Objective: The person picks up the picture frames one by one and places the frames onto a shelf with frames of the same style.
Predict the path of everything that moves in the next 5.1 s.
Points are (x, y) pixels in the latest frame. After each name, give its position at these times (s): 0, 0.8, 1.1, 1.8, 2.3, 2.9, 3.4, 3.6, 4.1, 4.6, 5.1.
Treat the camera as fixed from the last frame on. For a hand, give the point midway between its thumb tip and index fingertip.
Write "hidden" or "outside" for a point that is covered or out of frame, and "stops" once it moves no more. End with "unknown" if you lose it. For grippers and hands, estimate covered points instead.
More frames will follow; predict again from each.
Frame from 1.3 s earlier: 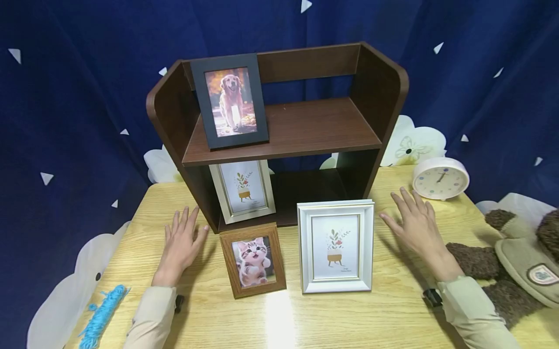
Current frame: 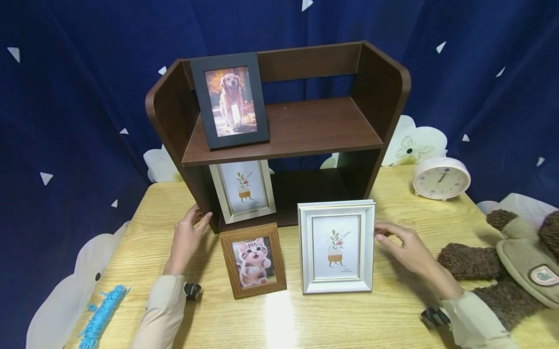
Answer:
large white picture frame with plant print: (336, 247) (336, 247) (336, 248) (336, 246) (337, 246) (337, 246) (337, 246) (338, 245) (338, 239) (339, 220) (335, 212)
right hand: (376, 230) (366, 245) (365, 247) (364, 249) (367, 253) (366, 252) (367, 251) (369, 248) (369, 243) (369, 228) (365, 220)

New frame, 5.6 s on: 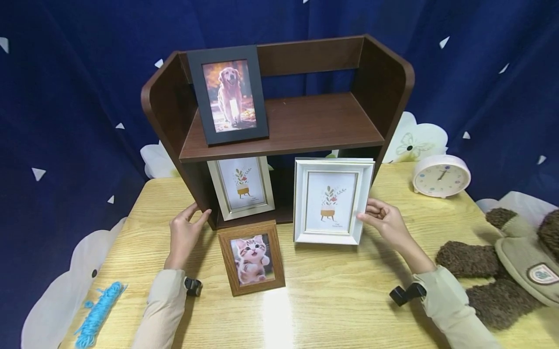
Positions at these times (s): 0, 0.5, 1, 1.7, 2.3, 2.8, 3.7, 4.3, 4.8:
large white picture frame with plant print: (331, 201) (328, 195) (325, 193) (320, 189) (319, 186) (315, 184) (309, 183) stops
right hand: (360, 209) (356, 203) (352, 199) (347, 195) (346, 192) (343, 190) (336, 184) stops

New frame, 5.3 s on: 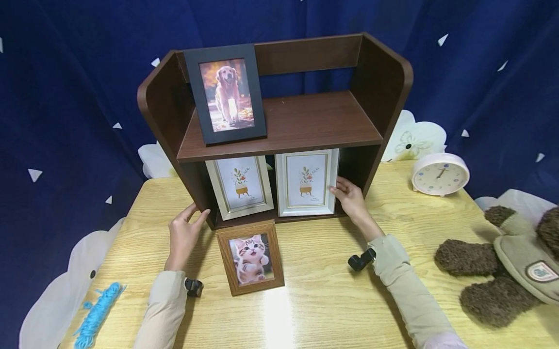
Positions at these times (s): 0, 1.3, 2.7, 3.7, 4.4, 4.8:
right hand: (333, 182) (334, 183) (340, 192) (350, 200) (359, 202) (364, 200)

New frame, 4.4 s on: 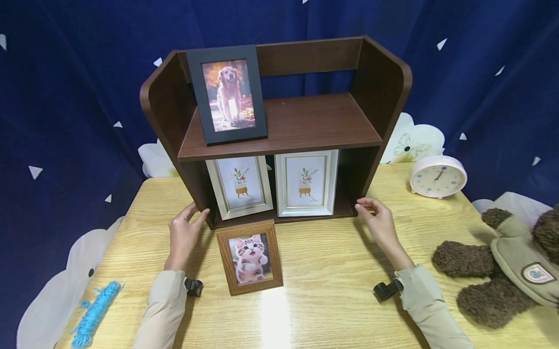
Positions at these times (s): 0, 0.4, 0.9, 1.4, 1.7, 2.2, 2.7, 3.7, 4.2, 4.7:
left hand: (208, 206) (209, 206) (206, 208) (213, 224) (219, 233) (229, 254) (236, 264) (239, 266) (239, 267) (238, 262)
right hand: (358, 203) (363, 201) (367, 198) (367, 194) (366, 192) stops

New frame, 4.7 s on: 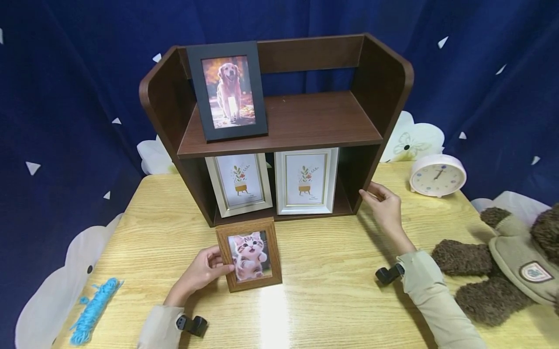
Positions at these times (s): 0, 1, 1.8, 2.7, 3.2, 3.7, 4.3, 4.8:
wooden picture frame with kitten photo: (249, 255) (249, 254) (253, 256) (267, 252) (279, 248) (285, 236) (288, 223) (295, 210)
left hand: (237, 260) (236, 256) (238, 256) (251, 251) (260, 245) (265, 236) (267, 223) (272, 211)

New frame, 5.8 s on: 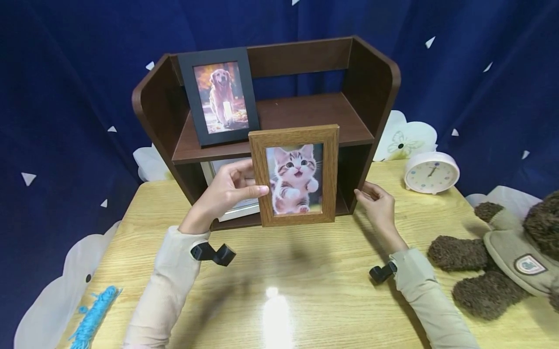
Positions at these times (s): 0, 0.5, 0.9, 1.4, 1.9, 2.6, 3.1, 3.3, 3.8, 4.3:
wooden picture frame with kitten photo: (295, 178) (296, 163) (297, 149) (299, 136) (306, 123) (315, 111) (313, 103) (316, 102) (317, 95) (318, 94)
left hand: (272, 177) (274, 163) (274, 150) (275, 136) (281, 122) (292, 108) (291, 98) (294, 96) (294, 90) (296, 87)

